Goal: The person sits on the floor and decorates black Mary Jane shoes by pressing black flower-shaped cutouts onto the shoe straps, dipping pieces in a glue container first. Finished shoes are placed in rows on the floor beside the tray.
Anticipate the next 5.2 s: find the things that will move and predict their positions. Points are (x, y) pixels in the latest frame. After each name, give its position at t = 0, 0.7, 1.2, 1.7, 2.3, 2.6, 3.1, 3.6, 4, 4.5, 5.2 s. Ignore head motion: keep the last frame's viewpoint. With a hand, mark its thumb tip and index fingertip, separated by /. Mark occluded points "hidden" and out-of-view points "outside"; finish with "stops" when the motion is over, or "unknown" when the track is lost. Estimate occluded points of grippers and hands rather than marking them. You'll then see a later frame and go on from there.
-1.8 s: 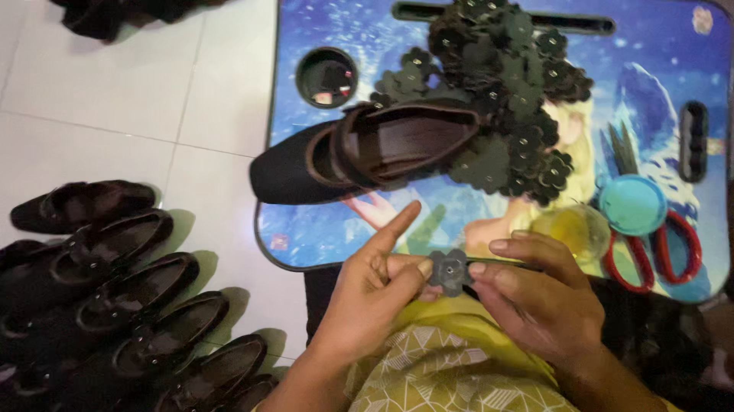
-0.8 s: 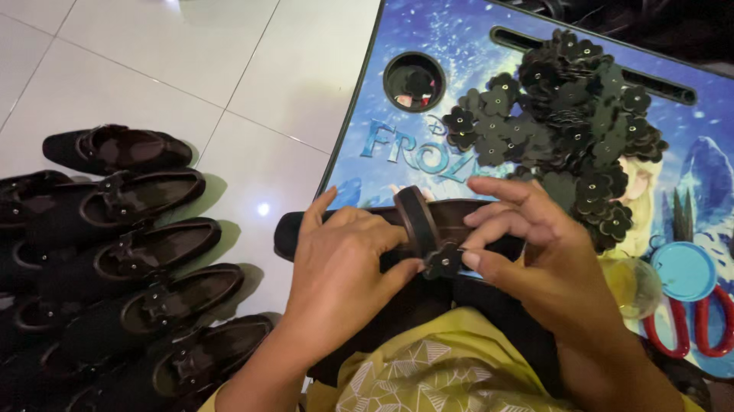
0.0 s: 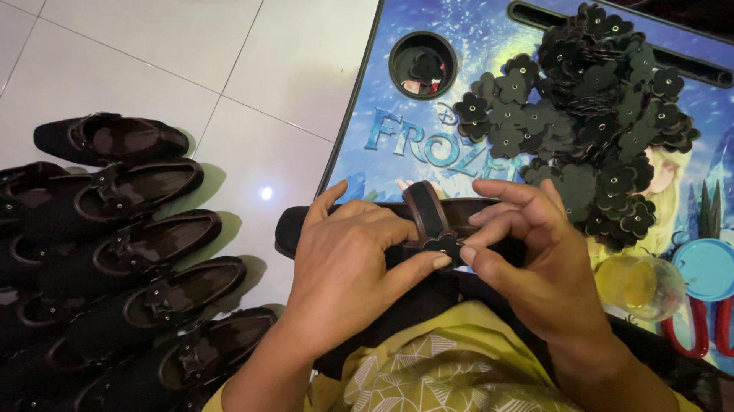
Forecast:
black Mary Jane shoe: (411, 231) (409, 239) (409, 208) (408, 211) (396, 215) (416, 212) (414, 181) (429, 182) stops
black flower cutout: (443, 250) (439, 259) (433, 252) (433, 254) hidden hidden hidden (428, 223) stops
left hand: (441, 264)/(417, 242) (431, 264)/(406, 259) (422, 250)/(405, 241) (429, 254)/(401, 257) (405, 263)/(395, 256) (410, 263)/(407, 256) (392, 253)/(381, 181) (629, 245)/(654, 218) (615, 232)/(630, 201) (638, 224)/(643, 199) (679, 217)/(690, 200)
right hand: (465, 257)/(477, 188) (455, 267)/(472, 199) (456, 264)/(485, 204) (431, 257)/(456, 190) (490, 300)/(515, 260) (693, 304)/outside (649, 320)/(702, 289) (614, 319)/(651, 290) (642, 346)/(672, 317) (627, 342)/(661, 322) outside

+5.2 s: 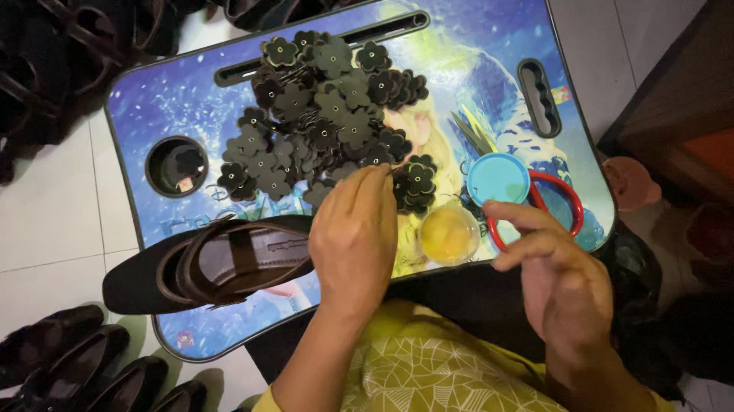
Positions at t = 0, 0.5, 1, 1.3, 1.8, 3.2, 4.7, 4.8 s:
black flower cutout: (227, 301) (227, 301) (227, 301) (227, 301) (227, 301) (227, 301) (240, 282) (239, 283)
black flower cutout: hidden (386, 274) (368, 285) (369, 290) (372, 290) (322, 349) (215, 256) (214, 257)
left hand: (386, 186)/(382, 170) (369, 282)/(362, 238) (343, 295)/(307, 235) (343, 297)/(309, 234) (341, 297)/(306, 235) (291, 350)/(265, 278) (184, 267)/(136, 195) (183, 269)/(137, 195)
right hand: (573, 274)/(504, 261) (421, 281)/(396, 267) (393, 304)/(362, 293) (405, 293)/(374, 291) (399, 312)/(364, 313) (345, 330)/(322, 324) (223, 249)/(200, 172) (223, 249)/(201, 174)

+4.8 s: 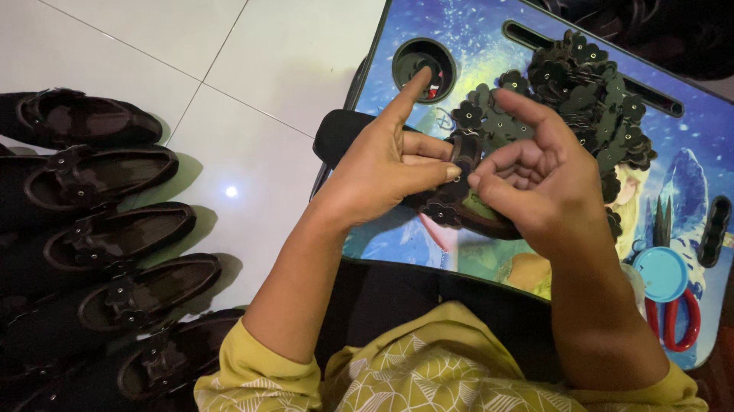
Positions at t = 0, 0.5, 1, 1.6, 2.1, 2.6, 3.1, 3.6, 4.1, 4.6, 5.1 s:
black Mary Jane shoe: (430, 172) (430, 172) (427, 177) (433, 185) (420, 190) (428, 196) stops
black flower cutout: (440, 214) (440, 215) (437, 220) (433, 226) (429, 229) (426, 233) stops
black flower cutout: (456, 179) (455, 181) (448, 189) (428, 199) (390, 216) (394, 202) (427, 211) stops
black flower cutout: hidden hidden hidden hidden hidden hidden (644, 267) (566, 289) (545, 292) (553, 295) (590, 318)
left hand: (448, 172)/(424, 74) (445, 177)/(425, 75) (438, 186)/(422, 85) (443, 210)/(447, 113) (414, 231)/(420, 138) (426, 220)/(402, 127) (588, 290)/(609, 245) (562, 296)/(562, 284) (540, 299)/(541, 275) (545, 296)/(543, 258) (568, 314)/(565, 262)
right hand: (480, 179)/(504, 101) (476, 183)/(508, 107) (473, 193)/(516, 116) (528, 266)/(594, 202) (659, 258)/outside (599, 243)/(622, 157) (671, 277)/(716, 201) (598, 326)/(633, 295) (606, 332)/(640, 305) (598, 348)/(633, 327) (615, 344)/(614, 318)

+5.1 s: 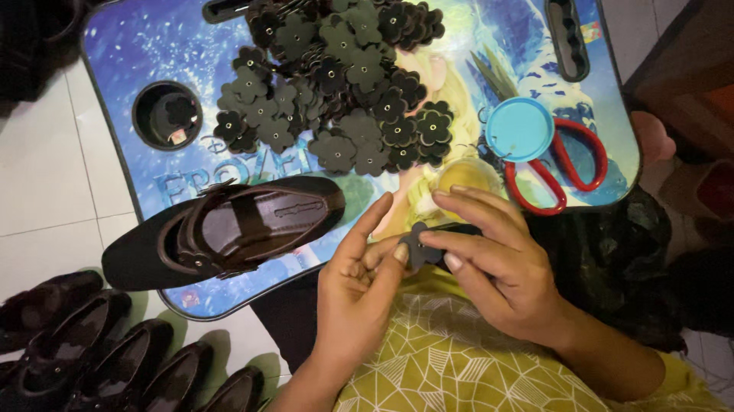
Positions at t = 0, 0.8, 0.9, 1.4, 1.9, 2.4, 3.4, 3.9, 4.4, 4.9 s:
black Mary Jane shoe: (224, 232) (224, 232) (224, 232) (224, 232) (224, 232) (231, 241) (237, 269) (236, 269) stops
black flower cutout: (198, 263) (198, 263) (198, 263) (198, 263) (198, 263) (235, 277) hidden hidden hidden hidden
black flower cutout: (421, 245) (407, 252) (406, 252) (383, 281) (350, 283) (303, 290) (267, 292) (263, 295) (255, 294) (241, 295)
left hand: (401, 253)/(386, 199) (379, 257)/(350, 196) (379, 259)/(348, 199) (352, 282)/(330, 214) (248, 310)/(245, 268) (197, 234)/(179, 191) (255, 314)/(212, 251) (251, 311)/(212, 248) (242, 300)/(212, 244) (240, 311)/(215, 243)
right hand: (453, 256)/(430, 237) (449, 273)/(416, 259) (450, 264)/(419, 249) (420, 270)/(423, 268) (377, 269)/(358, 266) (325, 284)/(305, 208) (299, 298)/(289, 231) (291, 301)/(281, 236) (285, 306)/(273, 232) (279, 273)/(243, 219)

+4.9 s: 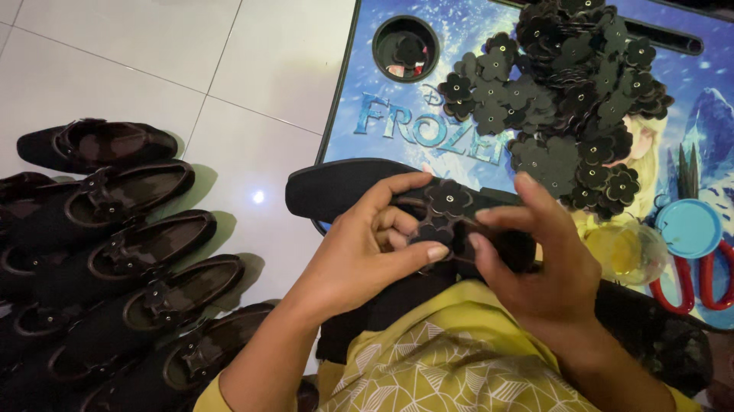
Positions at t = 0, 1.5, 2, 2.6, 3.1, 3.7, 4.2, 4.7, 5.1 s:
black Mary Jane shoe: (411, 211) (408, 205) (409, 202) (410, 200) (409, 178) (401, 175) (395, 170) (409, 177) (415, 180)
black flower cutout: hidden hidden hidden hidden (413, 202) (420, 217) (416, 218) stops
black flower cutout: (436, 237) (437, 226) (438, 226) (435, 223) (426, 157) (412, 186) (411, 188) stops
left hand: (436, 251)/(427, 179) (428, 239)/(432, 166) (428, 239)/(431, 167) (433, 219)/(423, 169) (409, 139)/(399, 111) (381, 191)/(379, 167) (363, 179)/(359, 146) (370, 171)/(358, 128) (372, 173)/(356, 129)
right hand: (475, 236)/(524, 173) (450, 253)/(452, 249) (451, 251)/(472, 235) (451, 205)/(469, 157) (452, 166)/(481, 70) (433, 153)/(417, 96) (409, 204)/(376, 203) (442, 216)/(539, 107) (404, 216)/(472, 137)

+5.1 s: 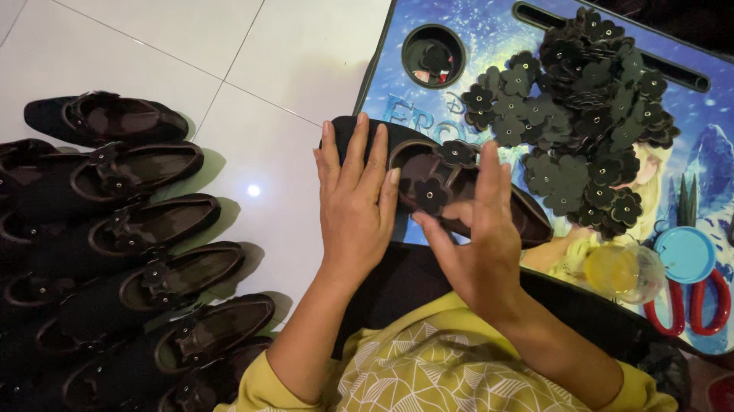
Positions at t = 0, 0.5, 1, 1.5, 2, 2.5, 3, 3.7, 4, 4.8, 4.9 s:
black Mary Jane shoe: (434, 183) (427, 181) (429, 184) (451, 185) (455, 198) (439, 192) (435, 193) (422, 204) (445, 182) (439, 166) (439, 168)
black flower cutout: (429, 220) (431, 219) (465, 238) (448, 244) (453, 246) (418, 220) (403, 221) (388, 211) (431, 216) hidden hidden
black flower cutout: (430, 195) (430, 191) (487, 188) (472, 217) (492, 198) (429, 190) (422, 189) (436, 200) (433, 183) (450, 187) (462, 186)
left hand: (393, 172)/(382, 127) (366, 166)/(313, 121) (362, 168)/(299, 90) (329, 132)/(314, 64) (294, 182)/(296, 114) (373, 182)/(348, 159) (442, 221)/(395, 234) (391, 226)/(374, 226) (415, 213)/(395, 224) (447, 138)/(446, 179) (432, 148)/(452, 172)
right hand: (420, 217)/(498, 146) (452, 245)/(525, 156) (485, 262)/(585, 182) (474, 271)/(518, 246) (490, 261)/(503, 247) (488, 245)/(597, 202) (488, 232)/(581, 155) (466, 262)/(580, 216) (521, 189)/(634, 111) (459, 201)/(572, 132) (475, 195)/(598, 132)

